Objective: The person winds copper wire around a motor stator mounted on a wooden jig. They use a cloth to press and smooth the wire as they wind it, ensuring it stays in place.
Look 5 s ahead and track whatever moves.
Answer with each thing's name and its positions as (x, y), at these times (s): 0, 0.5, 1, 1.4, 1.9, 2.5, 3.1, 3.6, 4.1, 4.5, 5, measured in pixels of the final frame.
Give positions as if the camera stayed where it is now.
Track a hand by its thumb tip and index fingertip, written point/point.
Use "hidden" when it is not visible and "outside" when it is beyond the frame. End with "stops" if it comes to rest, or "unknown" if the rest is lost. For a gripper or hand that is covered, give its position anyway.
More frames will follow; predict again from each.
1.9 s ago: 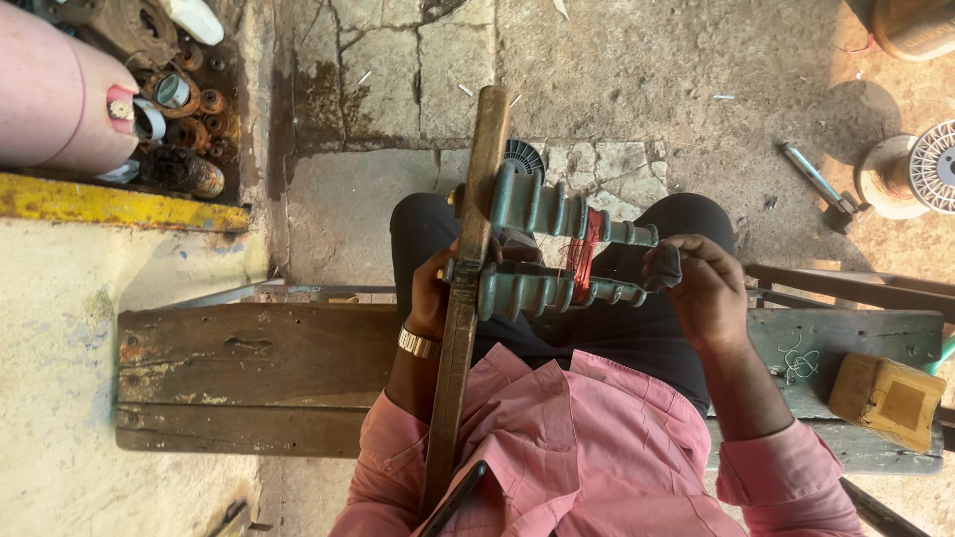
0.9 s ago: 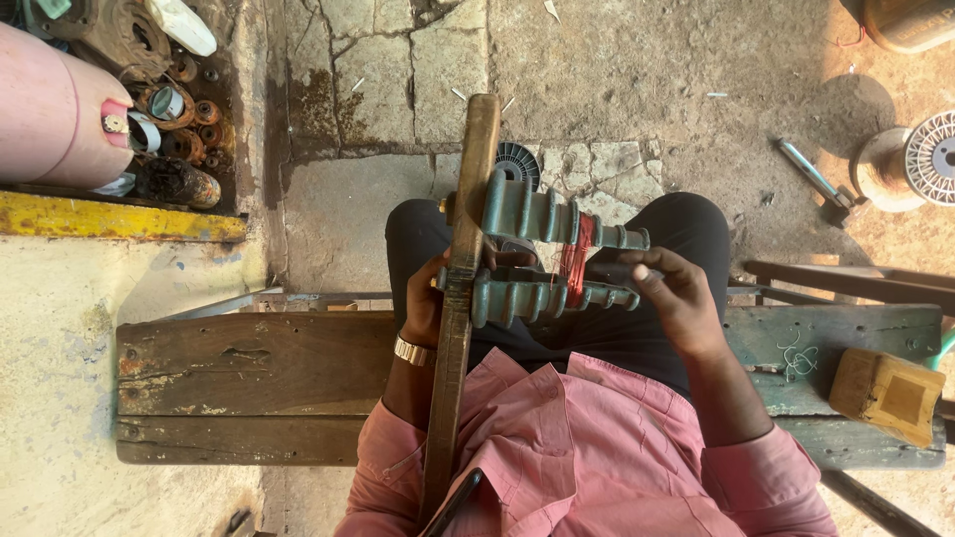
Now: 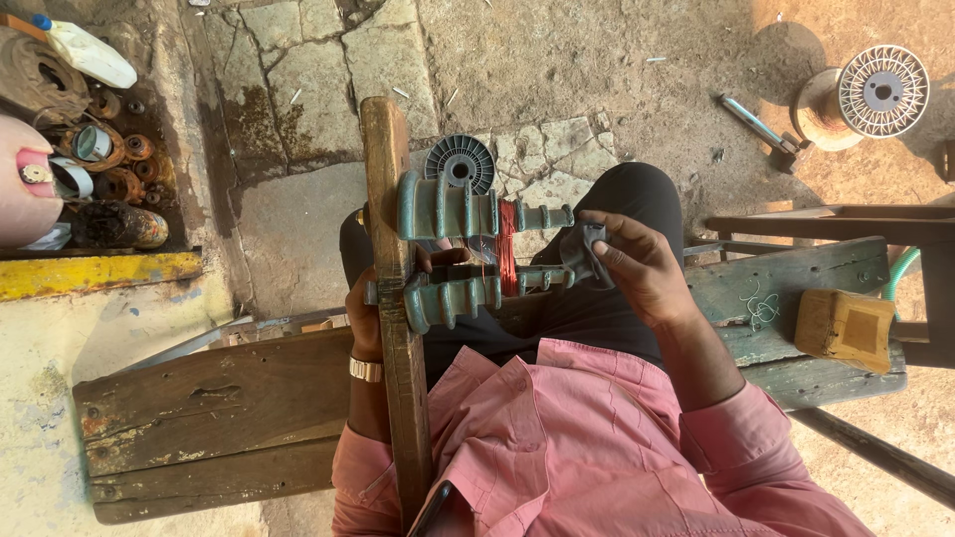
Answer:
small dark grey cloth: (583, 254) (616, 268) (656, 254) (656, 255) (655, 252) (658, 254) (663, 250) (661, 251) (657, 248) stops
left hand: (375, 264)/(423, 263) (379, 258)/(433, 256) (387, 255)/(442, 242) (372, 263)/(426, 232) (373, 265)/(430, 244) (383, 261)/(447, 256) (384, 262)/(445, 263) (383, 262)/(434, 243) (386, 263)/(436, 243) (387, 263)/(435, 254) (384, 261)/(425, 258)
right hand: (599, 246)/(585, 230) (636, 260)/(630, 229) (691, 237)/(683, 219) (683, 255)/(686, 243) (685, 261)/(691, 251) (691, 237)/(694, 230) (701, 226)/(702, 211) (700, 235)/(699, 232) (664, 265)/(668, 254) (674, 243)/(680, 228) (670, 255)/(683, 255)

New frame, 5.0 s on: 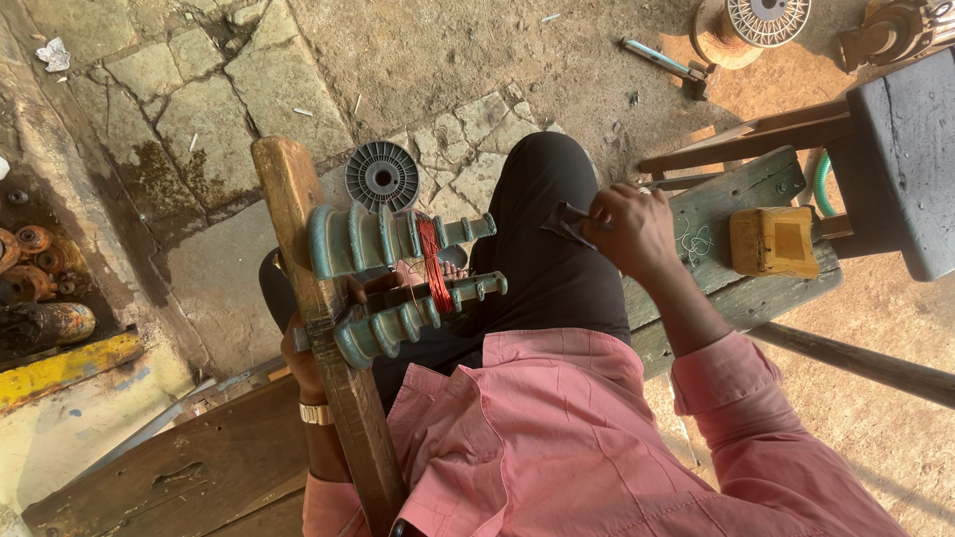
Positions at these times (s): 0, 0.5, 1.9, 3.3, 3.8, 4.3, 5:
wooden winding jig with green stepped formers: (321, 304) (319, 304) (335, 319) (369, 331) (357, 368) (354, 365) (350, 363)
small dark grey cloth: (570, 224) (572, 225) hidden (433, 219) (403, 218) (399, 216) (372, 141)
copper wire coil: (434, 265) (433, 263) (460, 265) (492, 288) (489, 314) (483, 313) (466, 310)
left hand: (296, 309)/(341, 293) (293, 307)/(339, 290) (304, 316)/(344, 296) (320, 333)/(361, 308) (300, 402)/(345, 297) (297, 388)/(338, 281) (291, 395)/(354, 319)
right hand: (586, 223)/(598, 221) (584, 230)/(588, 215) (439, 251)/(427, 251) (441, 257)/(447, 232) (406, 244)/(423, 219) (416, 222)/(415, 214) (365, 112)/(358, 115)

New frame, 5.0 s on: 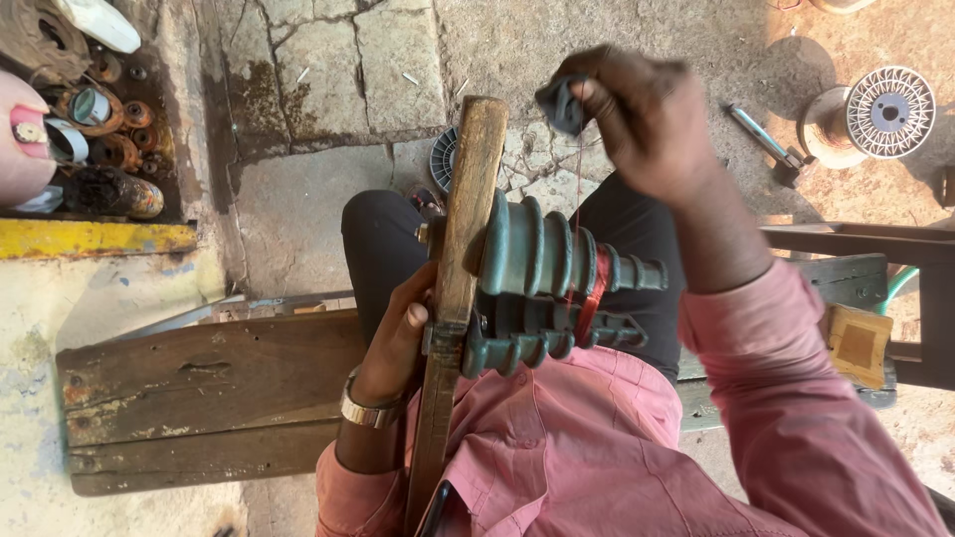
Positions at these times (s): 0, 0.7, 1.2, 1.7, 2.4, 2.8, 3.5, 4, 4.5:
wooden winding jig with green stepped formers: (460, 306) (421, 263) (396, 195) (397, 209) (386, 218) (385, 224) (405, 243) (392, 241) (336, 237)
small dark grey cloth: (561, 104) (527, 117) (486, 187) (494, 221) (504, 262) (500, 332) (492, 94) (565, 330) (463, 323)
copper wire coil: (592, 295) (558, 259) (522, 180) (513, 181) (517, 186) (517, 199) (542, 208) (510, 233) (472, 205)
left hand: (413, 314)/(464, 267) (421, 364)/(426, 282) (395, 304)/(408, 246) (411, 300)/(404, 237) (406, 310)/(385, 237) (404, 315)/(376, 236) (418, 336)/(408, 253) (401, 319)/(388, 250) (357, 325)/(360, 263)
right hand: (581, 73)/(566, 74) (534, 106)/(523, 91) (500, 199)/(488, 189) (501, 224)/(492, 212) (491, 261)/(504, 272) (499, 348)/(514, 347) (514, 111)/(490, 100) (590, 308)/(575, 306) (467, 325)/(457, 318)

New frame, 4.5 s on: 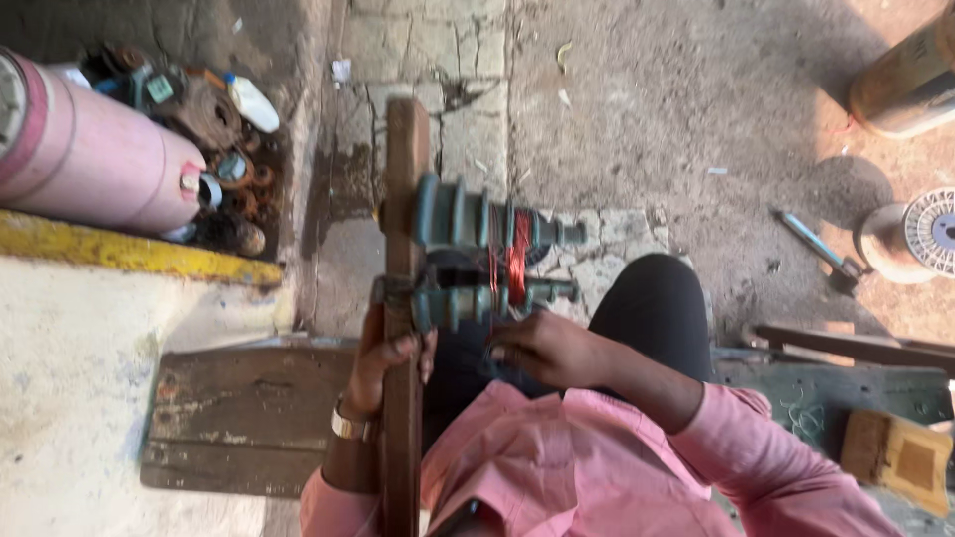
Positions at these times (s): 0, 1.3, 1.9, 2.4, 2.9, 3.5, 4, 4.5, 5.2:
wooden winding jig with green stepped formers: (406, 272) (445, 284) (432, 294) (442, 296) (447, 297) (450, 293) (447, 296) (449, 298) (439, 297)
small dark grey cloth: (500, 358) (547, 356) (511, 271) (532, 274) (533, 279) (536, 275) (534, 277) (537, 278) (528, 325)
copper wire coil: (515, 258) (546, 266) (516, 292) (527, 295) (529, 301) (532, 299) (530, 301) (535, 303) (527, 277)
left hand: (412, 341)/(420, 297) (448, 348)/(433, 279) (441, 350)/(426, 303) (448, 350)/(436, 308) (450, 348)/(438, 302) (456, 346)/(446, 305) (453, 349)/(441, 303) (456, 354)/(446, 308) (444, 352)/(435, 306)
right hand: (503, 360)/(495, 353) (559, 352)/(556, 337) (522, 276)/(521, 261) (532, 267)/(527, 254) (532, 270)/(532, 257) (537, 269)/(535, 255) (535, 273)/(532, 258) (540, 278)/(536, 261) (539, 329)/(537, 306)

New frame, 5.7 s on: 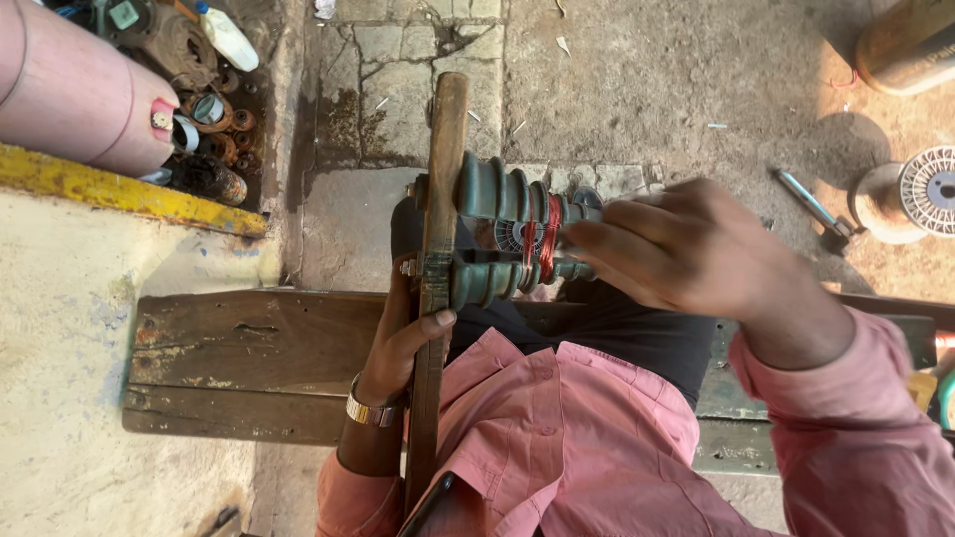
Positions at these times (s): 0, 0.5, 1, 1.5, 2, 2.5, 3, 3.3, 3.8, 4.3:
wooden winding jig with green stepped formers: (442, 251) (445, 263) (398, 245) (414, 252) (373, 234) (395, 241) (415, 244) (389, 233) (421, 240) (391, 234)
small dark grey cloth: (558, 143) (581, 36) (614, 6) outside (566, 410) (569, 223) (571, 8) (580, 22) (595, 47) (536, 389)
copper wire coil: (545, 239) (564, 260) (527, 227) (546, 232) (492, 194) (512, 223) (544, 219) (514, 213) (547, 220) (511, 211)
left hand: (444, 314)/(431, 249) (440, 336)/(441, 259) (415, 334)/(395, 255) (424, 336)/(411, 252) (402, 307)/(382, 247) (413, 319)/(397, 247) (431, 324)/(413, 243) (408, 310)/(389, 238) (438, 320)/(418, 240) (412, 317)/(394, 243)
right hand: (583, 244)/(577, 223) (588, 102)/(558, 98) outside/(604, 12) outside (601, 398)/(586, 386) (501, 277)/(500, 272) (619, 9)/(615, 9) (519, 290)/(521, 287) (632, 44)/(631, 51) (570, 387)/(565, 375)

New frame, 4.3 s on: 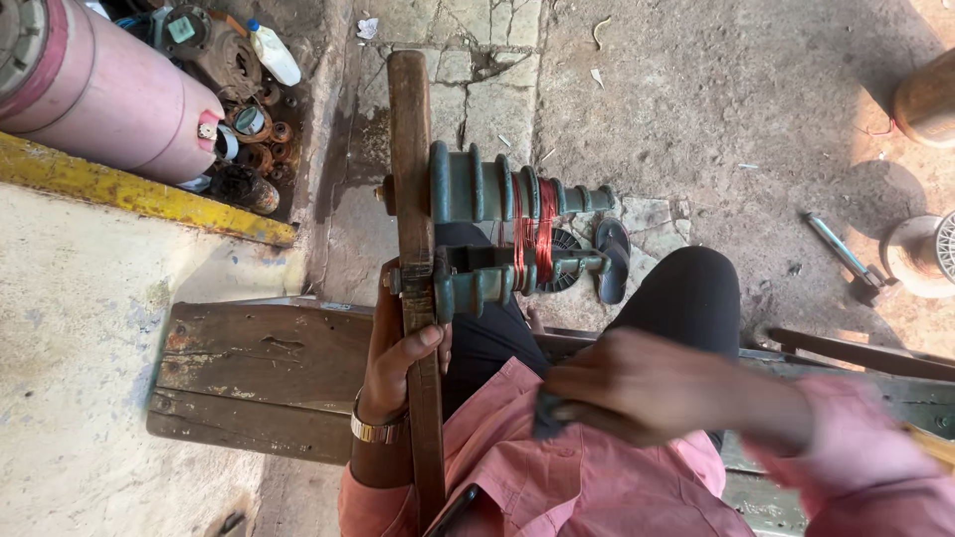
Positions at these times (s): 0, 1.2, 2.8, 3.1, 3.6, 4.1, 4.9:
wooden winding jig with green stepped formers: (419, 251) (268, 162) (481, 272) (451, 260) (460, 269) (476, 270) (480, 263)
small dark grey cloth: (549, 413) (546, 445) hidden (510, 372) (680, 346) (669, 368) (655, 396)
copper wire coil: (536, 236) (319, 72) hidden (561, 256) (584, 256) (586, 281) (588, 257)
left hand: (434, 332)/(421, 259) (250, 178)/(308, 177) (474, 354)/(482, 287) (453, 334)/(459, 280) (466, 342)/(455, 263) (478, 343)/(473, 276) (487, 330)/(475, 274)
right hand: (584, 414)/(578, 402) (566, 456)/(572, 440) unknown

